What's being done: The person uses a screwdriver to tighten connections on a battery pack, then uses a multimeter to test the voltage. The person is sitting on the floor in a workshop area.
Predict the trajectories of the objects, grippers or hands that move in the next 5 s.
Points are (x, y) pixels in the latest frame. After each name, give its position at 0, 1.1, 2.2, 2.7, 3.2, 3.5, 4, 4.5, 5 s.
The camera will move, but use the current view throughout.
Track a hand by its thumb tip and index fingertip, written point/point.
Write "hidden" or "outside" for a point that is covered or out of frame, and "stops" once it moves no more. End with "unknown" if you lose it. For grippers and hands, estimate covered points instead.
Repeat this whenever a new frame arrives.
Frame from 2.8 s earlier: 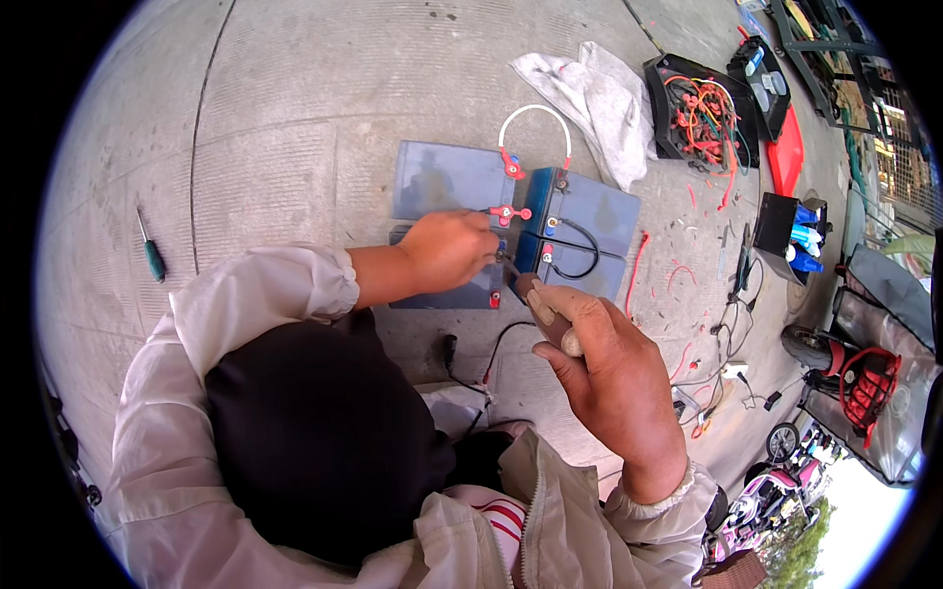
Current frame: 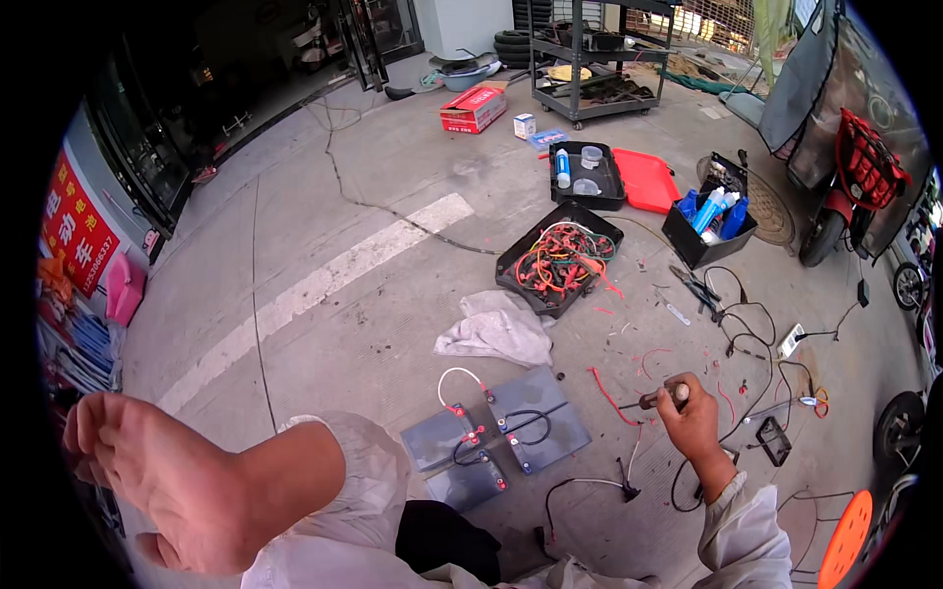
brown-handled screwdriver: (660, 398) (669, 377) (681, 436) (636, 478) (651, 468) (631, 507) (641, 500) (650, 527) (614, 501)
red, white and black wire harness with socket: (629, 479) (601, 491) (607, 483) (587, 513) (576, 523) (577, 524) (609, 507) (583, 511) (588, 565)
right hand: (648, 396)/(658, 392) (677, 366)/(673, 370) (695, 424)/(692, 422) (649, 465)/(650, 463) (639, 429)/(645, 435) (591, 477)/(600, 480) (617, 468)/(620, 470) (601, 549)/(597, 545) (601, 514)/(616, 509)

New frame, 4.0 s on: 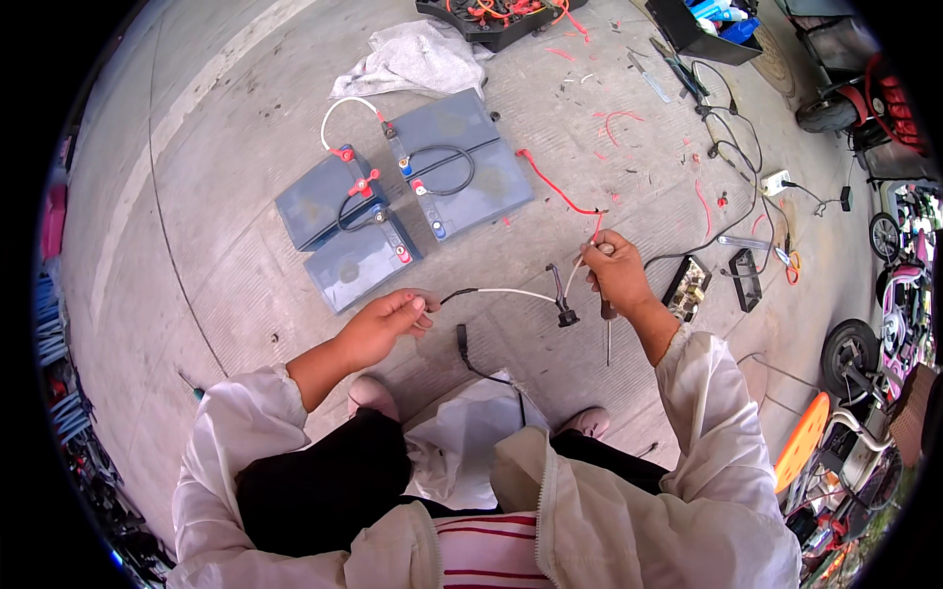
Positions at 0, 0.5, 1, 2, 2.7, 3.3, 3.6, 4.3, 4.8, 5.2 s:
brown-handled screwdriver: (607, 305) (620, 348) (569, 298) (569, 233) (395, 245) (397, 246) (390, 252) stops
red, white and black wire harness with socket: (561, 305) (528, 302) (526, 381) (529, 360) stops
left hand: (420, 297)/(435, 305) (533, 265)/(545, 290) (421, 280)/(435, 287) (398, 264)/(415, 263) (405, 267)/(423, 272) stops
right hand: (582, 251)/(586, 255) (551, 366)/(546, 358) (551, 312)/(570, 310) (577, 190)/(576, 187) (410, 245)/(404, 210) (406, 247)/(404, 215) (401, 255)/(395, 223) stops

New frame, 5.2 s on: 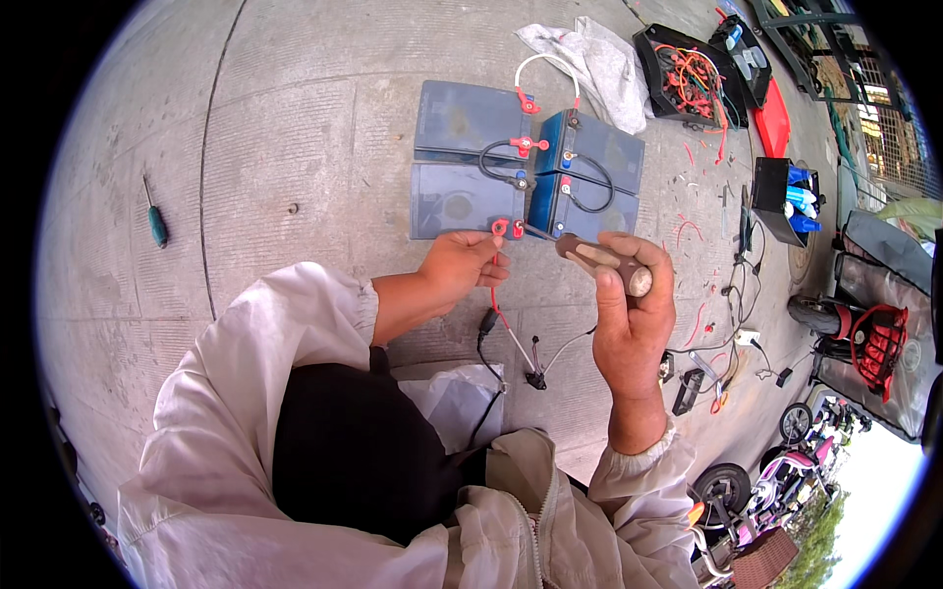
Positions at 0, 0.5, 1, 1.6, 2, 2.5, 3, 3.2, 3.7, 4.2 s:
brown-handled screwdriver: (589, 255) (588, 256) (589, 259) (574, 239) (577, 236) (574, 236) stops
right hand: (599, 266)/(618, 241) (597, 265)/(619, 245) (617, 263)/(628, 250) (593, 255)/(613, 234) (590, 248)/(620, 223) (587, 252)/(614, 230) (587, 256)/(606, 220) (590, 257)/(610, 227) (577, 251)/(605, 226) (580, 247)/(609, 223)

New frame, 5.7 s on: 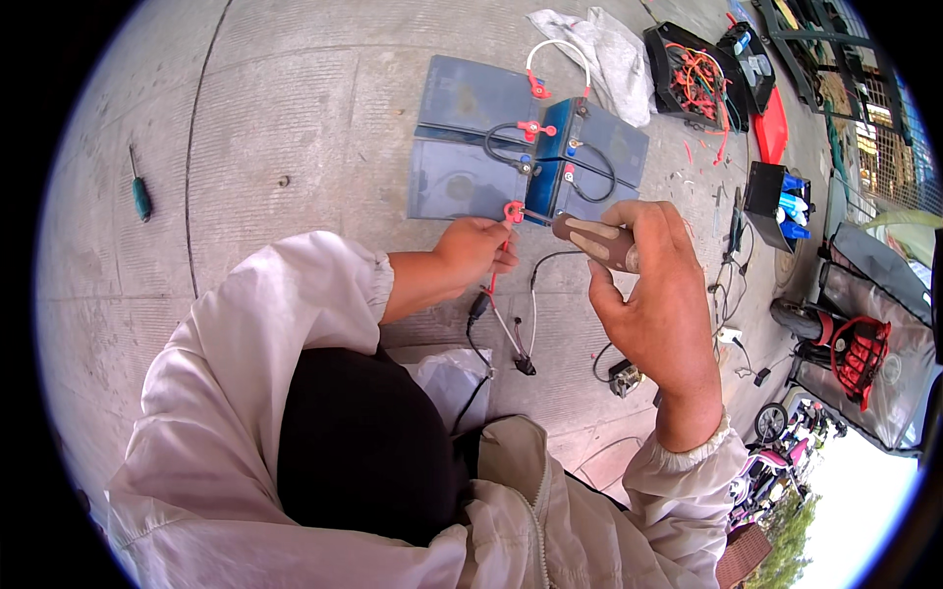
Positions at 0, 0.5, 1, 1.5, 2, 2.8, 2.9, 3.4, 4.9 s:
brown-handled screwdriver: (584, 236) (591, 248) (589, 247) (586, 239) (581, 236) (573, 224) (573, 219) (590, 213) (597, 217)
red, white and black wire harness with socket: (523, 359) (523, 358) (523, 359) (521, 356) (517, 356) (520, 357) (519, 355) (565, 347) (546, 350)
left hand: (509, 223)/(516, 241) (508, 223)/(516, 243) (516, 223)/(522, 243) (520, 224)/(526, 243) (520, 233)/(527, 241) (514, 214)/(533, 208) (514, 212)/(530, 211) (506, 213)/(513, 211) (512, 219)/(517, 211)
right hand: (594, 250)/(623, 219) (607, 271)/(618, 239) (603, 271)/(615, 241) (602, 260)/(612, 227) (600, 257)/(606, 216) (586, 241)/(602, 210) (587, 233)/(604, 204) (551, 258)/(582, 220) (581, 239)/(635, 226)

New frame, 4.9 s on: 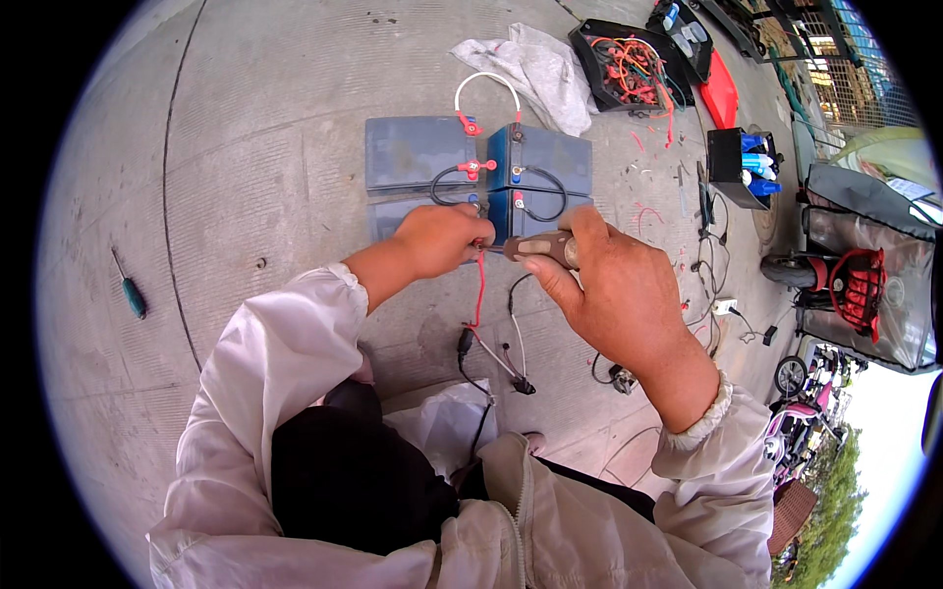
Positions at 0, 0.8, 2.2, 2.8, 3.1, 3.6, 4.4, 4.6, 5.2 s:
brown-handled screwdriver: (536, 247) (525, 262) (523, 253) (522, 257) (524, 249) (594, 240) (726, 338) (730, 338) (704, 312)
red, white and black wire harness with socket: (517, 378) (518, 375) (518, 377) (525, 375) (524, 377) (597, 402) (564, 392) (585, 406) (604, 406)
left hand: (474, 256)/(477, 247) (473, 256)/(475, 247) (471, 257)/(472, 244) (475, 257)/(473, 242) (471, 256)/(470, 241) (464, 252)/(465, 231) (533, 274)/(524, 246) (557, 274)/(543, 267) (525, 250)/(535, 244)
right hand: (526, 271)/(574, 246) (522, 282)/(567, 247) (517, 277)/(553, 241) (530, 278)/(549, 243) (517, 272)/(545, 231) (580, 252)/(607, 229) (743, 335)/(741, 330) (749, 333)/(744, 324) (720, 315)/(721, 293)

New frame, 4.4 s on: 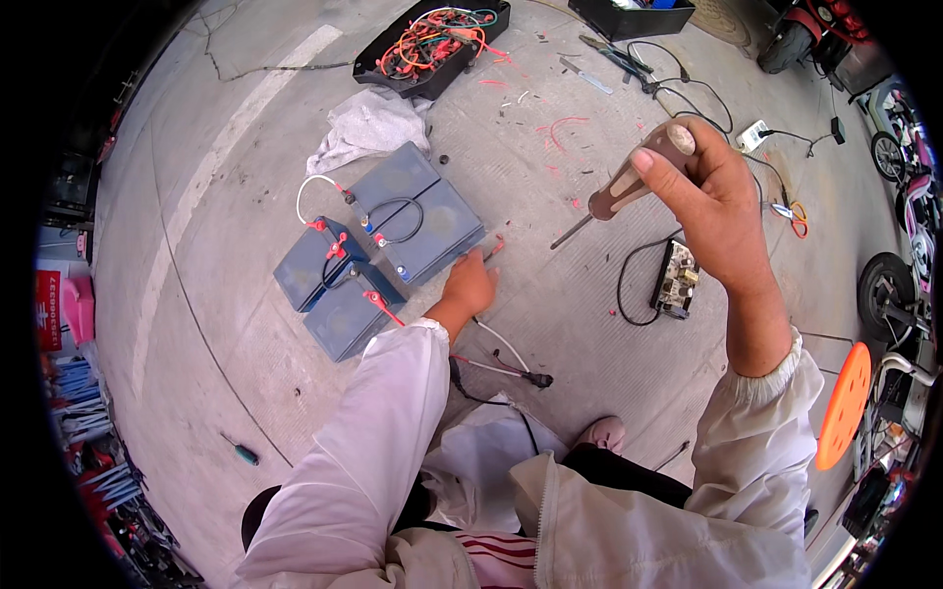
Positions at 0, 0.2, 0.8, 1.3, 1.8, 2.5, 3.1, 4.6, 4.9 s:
brown-handled screwdriver: (628, 183) (631, 178) (479, 203) (389, 227) (372, 246) (371, 249) (378, 250) (374, 264) (381, 248)
red, white and black wire harness with socket: (529, 375) (539, 383) (518, 380) (477, 389) (457, 393) stops
left hand: (495, 270)/(478, 252) (502, 257)/(498, 259) (442, 264)/(450, 252) (441, 269)/(449, 257) (426, 277)/(440, 269) (419, 289)/(439, 270) (414, 284)/(433, 272) (419, 283)/(435, 273) (422, 281)/(438, 272)
right hand: (639, 157)/(652, 152) (637, 147)/(645, 141) (488, 188)/(492, 159) (389, 224)/(405, 201) (375, 247)/(382, 223) (372, 253)/(381, 231) (378, 253)/(382, 230) (385, 271)/(377, 243) (391, 256)/(391, 230)

